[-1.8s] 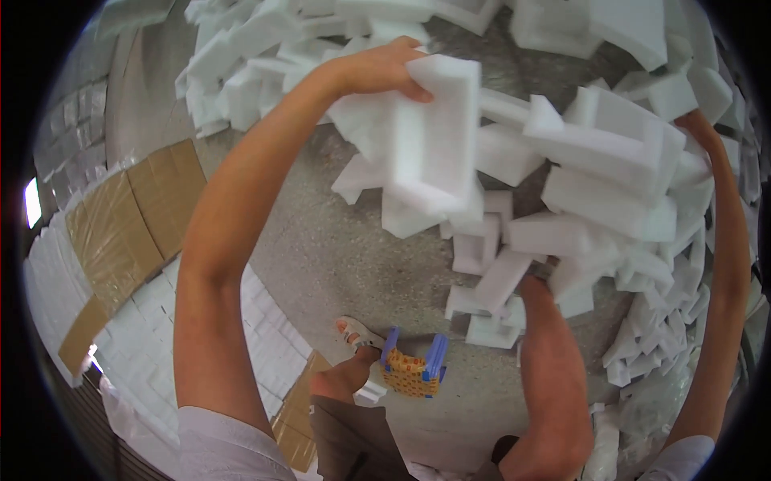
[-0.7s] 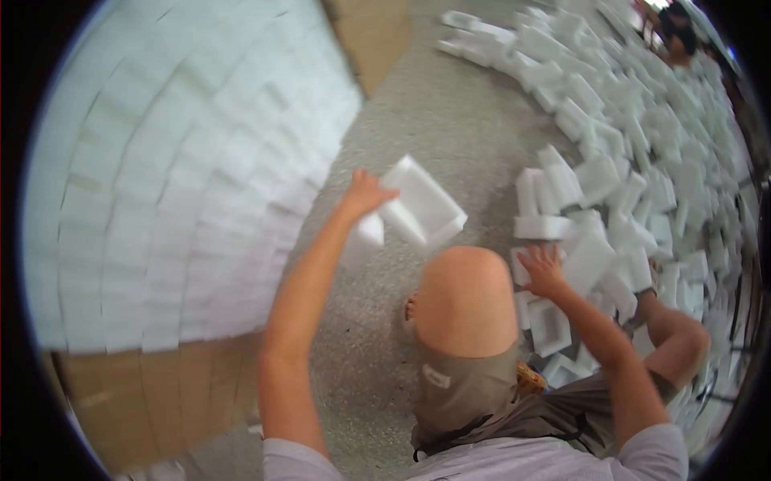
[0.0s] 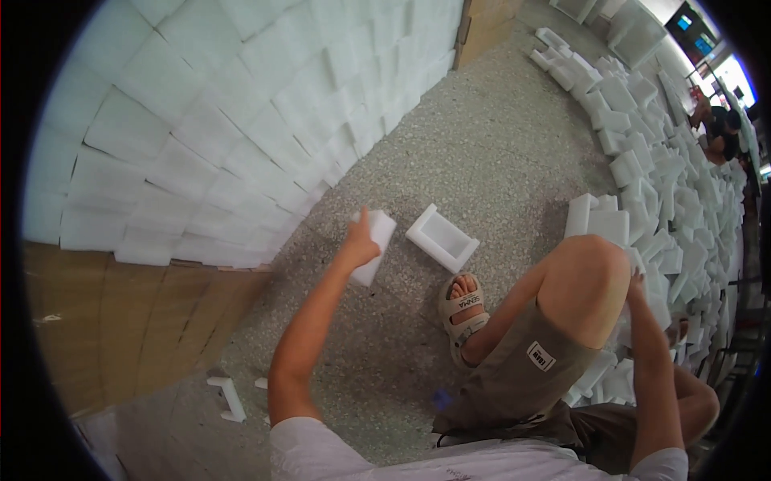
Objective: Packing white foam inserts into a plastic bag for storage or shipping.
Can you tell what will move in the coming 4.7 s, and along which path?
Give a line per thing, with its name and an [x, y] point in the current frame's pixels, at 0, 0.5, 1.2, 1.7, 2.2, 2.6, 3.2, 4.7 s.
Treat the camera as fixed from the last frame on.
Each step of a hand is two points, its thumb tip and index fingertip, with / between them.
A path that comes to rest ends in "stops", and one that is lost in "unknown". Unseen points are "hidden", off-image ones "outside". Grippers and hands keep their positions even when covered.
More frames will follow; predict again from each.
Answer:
white foam insert: [442, 238] [442, 238] [436, 238] [423, 279] [383, 317] [348, 312] [389, 289] [401, 296]
white foam insert: [373, 247] [374, 272] [383, 283] [388, 252] [366, 316] [324, 317] [368, 298] [376, 305]
white foam insert: hidden [655, 209] [571, 135] [571, 135] [544, 140] [456, 244] [432, 289] [432, 289]
white foam insert: hidden hidden hidden [606, 250] [606, 250] [606, 250] [586, 296] [447, 278]
white foam insert: hidden hidden hidden hidden hidden hidden [535, 280] [555, 296]
left hand: [379, 250]/[363, 207] [396, 253]/[386, 245] [377, 290]/[356, 281] [372, 286]/[350, 270] [349, 340]/[320, 325] [360, 354]/[359, 330] [378, 333]/[381, 313] [542, 298]/[526, 289]
right hand: [613, 291]/[619, 275] [683, 272]/[689, 258] [423, 266]/[430, 248] [425, 283]/[410, 274] [525, 165]/[538, 139] [477, 260]/[481, 253] [533, 286]/[540, 280] [532, 300]/[549, 274]

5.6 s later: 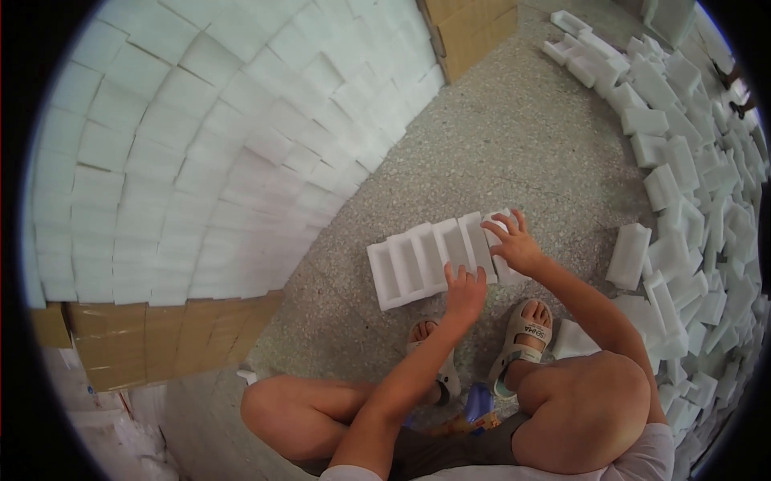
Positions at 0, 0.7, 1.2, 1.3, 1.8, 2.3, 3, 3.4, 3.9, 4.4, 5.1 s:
white foam insert: [452, 251] [467, 236] stops
white foam insert: [504, 247] [508, 238] [508, 238] [508, 238] [496, 240] [481, 246] [489, 229] stops
white foam insert: [628, 255] [598, 244] [576, 267] [562, 241] [512, 240] [498, 242] [510, 230] [503, 229] stops
white foam insert: hidden [640, 246] [640, 246] [633, 244] [551, 246] [516, 243] [520, 232] [519, 235] [519, 235] [499, 235] [499, 240]
white foam insert: hidden [658, 293] [658, 293] [658, 293] [658, 293] [658, 293] [647, 269] [591, 249] [545, 237] [514, 230] [517, 240]
white foam insert: hidden hidden hidden hidden [653, 238] [653, 238] [653, 238] [653, 238] [649, 248] [534, 227] [535, 239]
white foam insert: hidden hidden hidden hidden hidden hidden [692, 209] [692, 209] [692, 209] [692, 209] [629, 217]
left hand: [477, 285]/[479, 269] [535, 287]/[543, 256] [547, 305]/[554, 289] [548, 296]/[550, 280] [508, 280]/[510, 264] [489, 284]/[492, 269] [520, 282]/[522, 259] [587, 304]/[595, 256] [541, 284]/[545, 266] [516, 283]/[515, 266] [590, 281]/[602, 247]
right hand: [502, 254]/[502, 255] [608, 257]/[613, 247] [589, 263]/[588, 244] [625, 252]/[635, 222] [556, 232]/[558, 221] [520, 242]/[528, 230] [626, 268]/[637, 258] [595, 273]/[594, 268] [654, 240]/[654, 226] [534, 227]/[543, 227] [636, 243]/[650, 232]

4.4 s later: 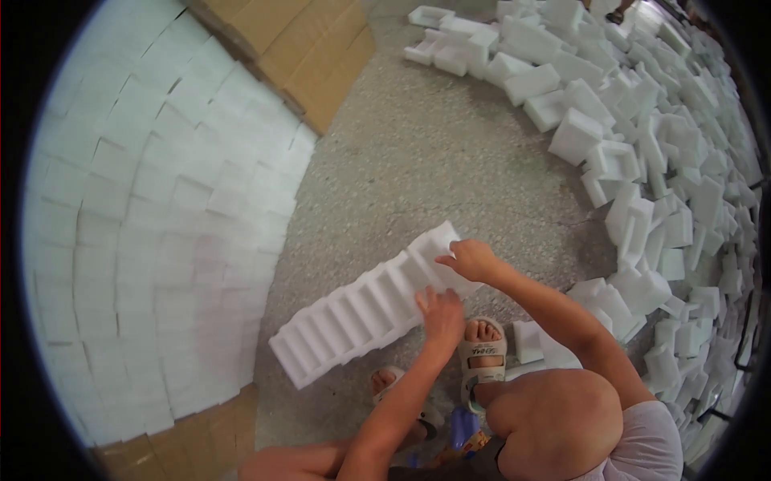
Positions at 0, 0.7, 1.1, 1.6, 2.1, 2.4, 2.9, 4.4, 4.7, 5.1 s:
white foam insert: [616, 162] [549, 198] [515, 234] [477, 256] [465, 261] [476, 253] stops
white foam insert: [599, 188] [599, 188] [560, 172] [541, 216] [484, 243] [484, 243] [492, 250] [503, 237] stops
white foam insert: hidden hidden hidden [560, 172] [563, 173] [542, 222] [515, 245] [518, 232] stops
white foam insert: hidden hidden hidden [576, 124] [576, 124] [576, 124] [592, 150] [545, 216] [538, 221] [536, 222]
white foam insert: hidden hidden hidden hidden hidden hidden hidden [590, 184] [579, 203] [576, 201]
left hand: [457, 310]/[450, 294] [531, 281]/[529, 243] [519, 289]/[516, 272] [488, 296]/[481, 275] [480, 304]/[477, 280] [525, 258]/[532, 230] [536, 287]/[528, 267] [533, 273]/[532, 254] [528, 275]/[528, 255] [505, 325]/[511, 304]
right hand: [453, 248]/[464, 243] [568, 218]/[580, 199] [582, 189]/[597, 189] [524, 193]/[520, 193] [540, 191]/[551, 165] [567, 203]/[557, 192] [605, 151]/[602, 156] [544, 181]/[546, 192] [573, 169]/[588, 179] [577, 173]/[579, 175]

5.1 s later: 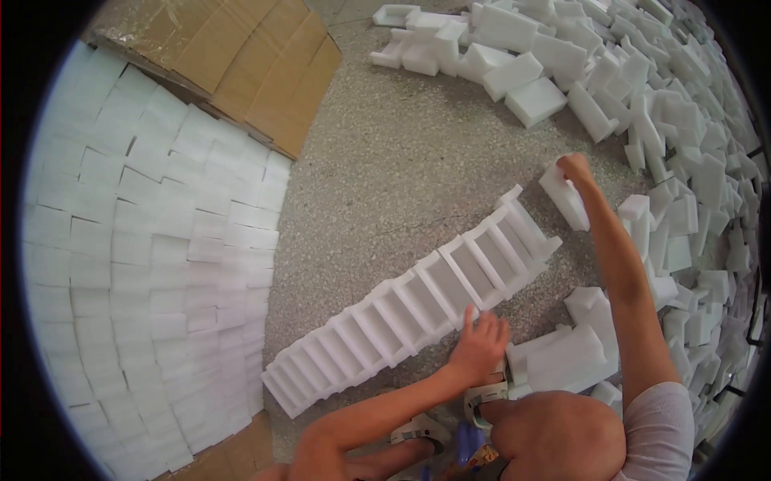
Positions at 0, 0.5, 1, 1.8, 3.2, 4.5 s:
white foam insert: [294, 384] [294, 384] [282, 393] [285, 397] [291, 420] [217, 444]
white foam insert: [281, 392] [281, 392] [270, 399] [273, 406] [276, 421] [213, 459]
white foam insert: [307, 374] [307, 374] [296, 385] [300, 388] [308, 418] [217, 425]
white foam insert: [322, 363] [322, 363] [308, 376] [316, 380] [326, 416] [218, 406]
white foam insert: [339, 351] [339, 351] [324, 366] [336, 369] [348, 411] [222, 380]
white foam insert: [357, 339] [357, 339] [342, 356] [357, 358] [373, 405] [225, 351]
white foam insert: [377, 326] [377, 326] [361, 344] [378, 346] [398, 397] [233, 317]
white foam insert: [399, 313] [399, 313] [383, 329] [402, 330] [426, 387] [245, 277]
white foam insert: [420, 298] [420, 298] [406, 313] [429, 312] [457, 376] [266, 228]
white foam insert: [442, 284] [442, 284] [428, 298] [453, 296] [484, 361] [287, 180]
white foam insert: [464, 271] [464, 271] [450, 283] [478, 277] [512, 345] [310, 136]
white foam insert: [484, 257] [484, 257] [469, 269] [495, 268] [532, 328] [324, 99]
white foam insert: [505, 243] [505, 243] [491, 251] [521, 246] [558, 310] [350, 67]
white foam insert: [526, 227] [526, 227] [511, 233] [544, 228] [581, 295] [370, 43]
white foam insert: [566, 196] [549, 205] [530, 219] [557, 224] [603, 277] [367, 5]
left hand: [500, 340]/[504, 319] [433, 374]/[438, 357] [320, 414]/[313, 402] [297, 394]/[275, 381] [330, 436]/[321, 443] [248, 426]/[254, 436]
right hand: [564, 165]/[566, 167] [587, 220]/[571, 212] [535, 218]/[541, 200] [565, 217]/[566, 180] [583, 319]/[588, 299] [382, 65]/[387, 49]

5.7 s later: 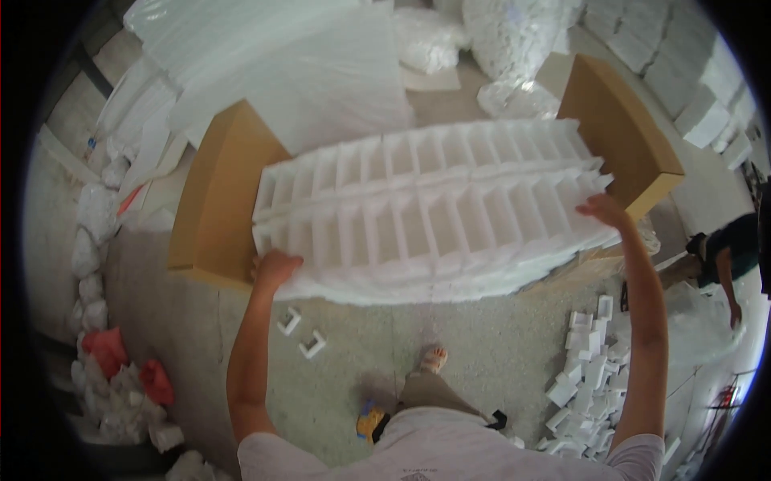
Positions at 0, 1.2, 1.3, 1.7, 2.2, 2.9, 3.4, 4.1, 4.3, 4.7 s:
left hand: [301, 261]/[287, 264] [290, 202]/[284, 200] [313, 207]/[306, 202] [410, 286]/[411, 276] [353, 264]/[351, 255] [460, 289]/[461, 282] [444, 258]/[449, 257] [484, 276]/[479, 276] [492, 269]/[488, 269] [493, 262]/[487, 260]
right hand: [581, 209]/[593, 208] [465, 344]/[466, 348] [444, 375]/[444, 380] [485, 394]/[486, 395] [451, 374]/[445, 376] [444, 408]/[445, 410] [477, 387]/[475, 388] [455, 416]/[452, 416] [473, 424]/[472, 425] [466, 369]/[464, 371]

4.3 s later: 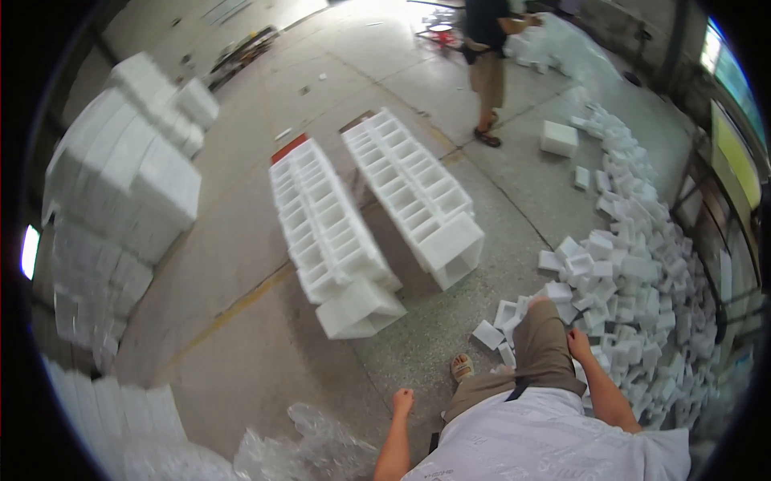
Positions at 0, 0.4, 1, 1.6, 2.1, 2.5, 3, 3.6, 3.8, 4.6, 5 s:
large clear plastic bag: [578, 60] [578, 60] [578, 60] [578, 60] [578, 60] [578, 60] hidden hidden outside [393, 427] [402, 434]
left hand: [410, 392]/[411, 395] [402, 394]/[402, 399] [370, 368]/[370, 367] [394, 451]/[393, 448] outside outside unknown
right hand: [567, 336]/[568, 335] [516, 369]/[517, 369] [516, 389]/[516, 389] [502, 455]/[505, 451] outside unknown

